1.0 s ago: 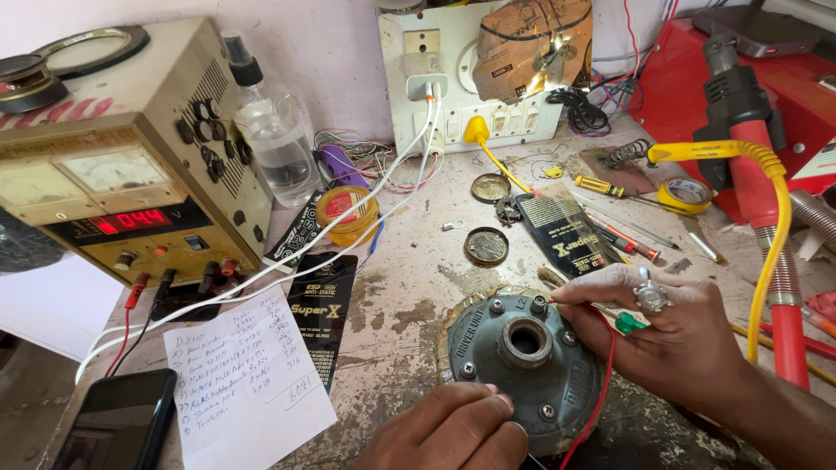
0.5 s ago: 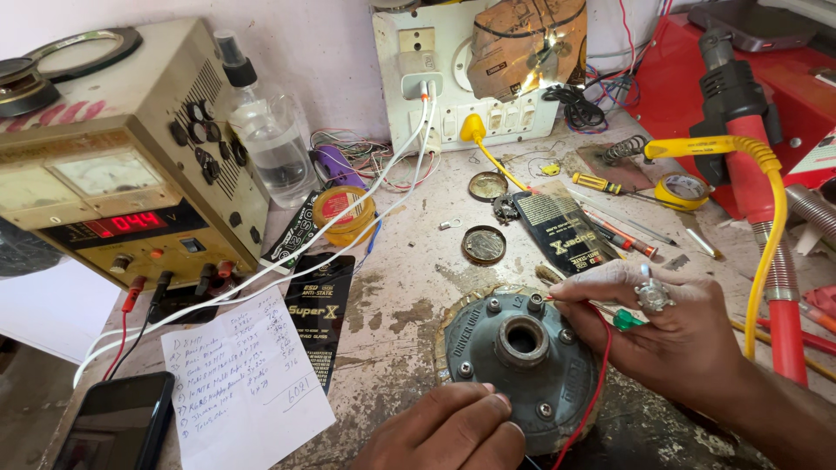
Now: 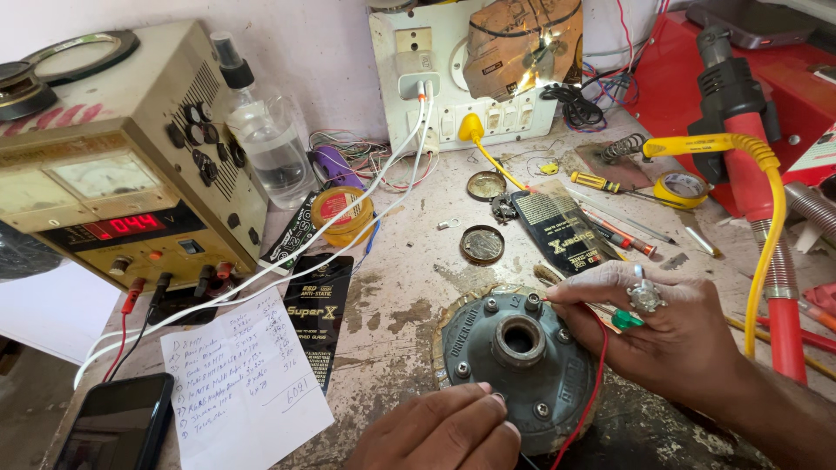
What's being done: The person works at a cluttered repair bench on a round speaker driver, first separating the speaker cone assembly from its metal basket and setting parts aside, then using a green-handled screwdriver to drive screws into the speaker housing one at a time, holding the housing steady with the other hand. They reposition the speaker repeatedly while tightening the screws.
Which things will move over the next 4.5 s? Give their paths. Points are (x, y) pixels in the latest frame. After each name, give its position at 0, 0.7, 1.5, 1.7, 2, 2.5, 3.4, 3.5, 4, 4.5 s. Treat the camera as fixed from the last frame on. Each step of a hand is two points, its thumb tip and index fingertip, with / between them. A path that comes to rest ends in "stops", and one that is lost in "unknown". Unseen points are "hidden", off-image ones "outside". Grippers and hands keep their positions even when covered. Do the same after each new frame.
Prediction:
round grey speaker driver: (515, 362) (515, 362) (515, 362) (515, 362) (515, 362) (515, 362) (443, 373) (359, 386) (223, 397) outside
red test lead wire: (601, 371) (600, 371) (600, 370) (600, 370) (605, 370) (632, 426) hidden hidden hidden hidden
black test lead wire: (530, 463) (528, 464) (531, 464) (532, 465) (522, 467) outside hidden hidden hidden hidden
left hand: (499, 450)/(509, 429) (502, 440)/(508, 430) (505, 448)/(507, 429) (505, 449)/(508, 429) (506, 446)/(503, 432) outside/(470, 381) (443, 329)/(403, 310) (359, 334)/(323, 322) (223, 359)/(195, 339) outside/(341, 399)
right hand: (566, 312)/(558, 290) (565, 311)/(559, 289) (566, 312)/(560, 289) (567, 311)/(561, 288) (577, 310)/(566, 288) (639, 374)/(624, 370) (586, 275)/(578, 262) (586, 276)/(576, 260) (577, 277)/(568, 255) (650, 311)/(639, 285)

